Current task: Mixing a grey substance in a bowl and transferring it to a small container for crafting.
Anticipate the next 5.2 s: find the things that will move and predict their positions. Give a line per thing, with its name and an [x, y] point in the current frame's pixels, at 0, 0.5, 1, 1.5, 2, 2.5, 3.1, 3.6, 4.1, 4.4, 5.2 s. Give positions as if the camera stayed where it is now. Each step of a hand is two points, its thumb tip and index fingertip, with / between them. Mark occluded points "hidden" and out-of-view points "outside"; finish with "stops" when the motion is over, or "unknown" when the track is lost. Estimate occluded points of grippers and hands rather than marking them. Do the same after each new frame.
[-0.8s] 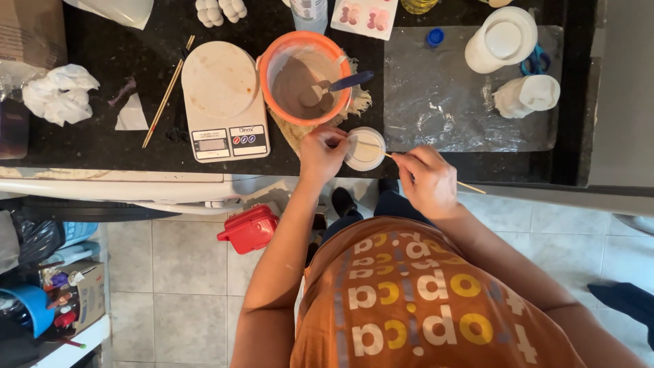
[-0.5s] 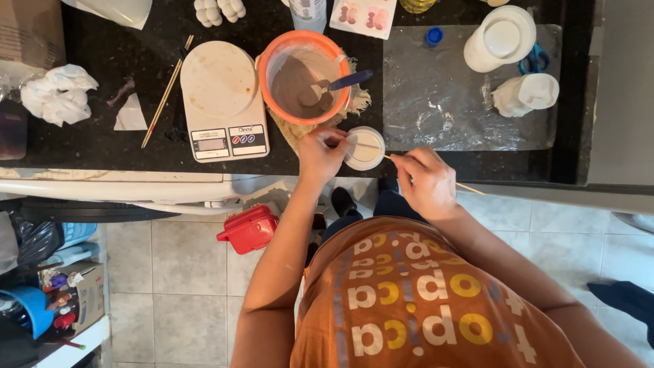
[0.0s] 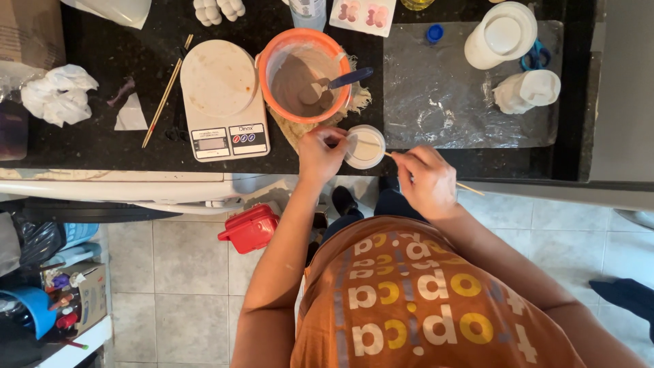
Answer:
small round white mold: [364, 146] [364, 146] [364, 146] [364, 146] [364, 146] [361, 147] [362, 147] [456, 84] [651, 87] outside [357, 142]
thin wooden skewer: [419, 166] [418, 165] [432, 165] [394, 105] [406, 110] stops
left hand: [347, 140]/[349, 141] [347, 140]/[347, 141] [336, 140]/[336, 139] [336, 159]/[328, 145] [369, 164]/[335, 134] [370, 163]/[335, 133] [357, 162]/[337, 130] [495, 170]/[429, 57] unknown
right hand: [401, 157]/[394, 159] [403, 157]/[395, 157] [416, 160]/[411, 160] [383, 98]/[382, 95] [379, 112]/[362, 101] [371, 117]/[353, 107] [377, 161]/[372, 121] [485, 157]/[515, 10] outside outside [379, 155]/[368, 115]

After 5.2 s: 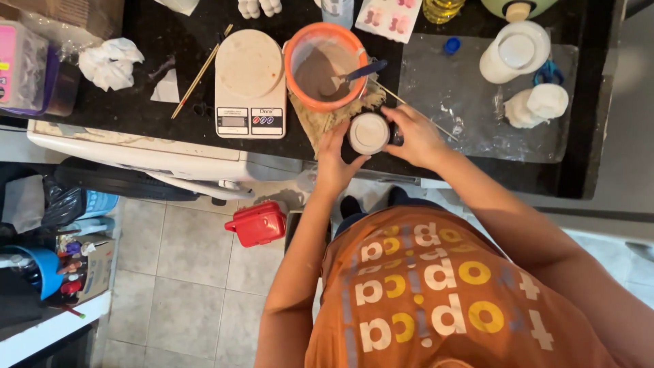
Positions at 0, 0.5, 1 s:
right hand: [389, 149]/[382, 109] [382, 153]/[390, 114] [394, 137]/[394, 104]

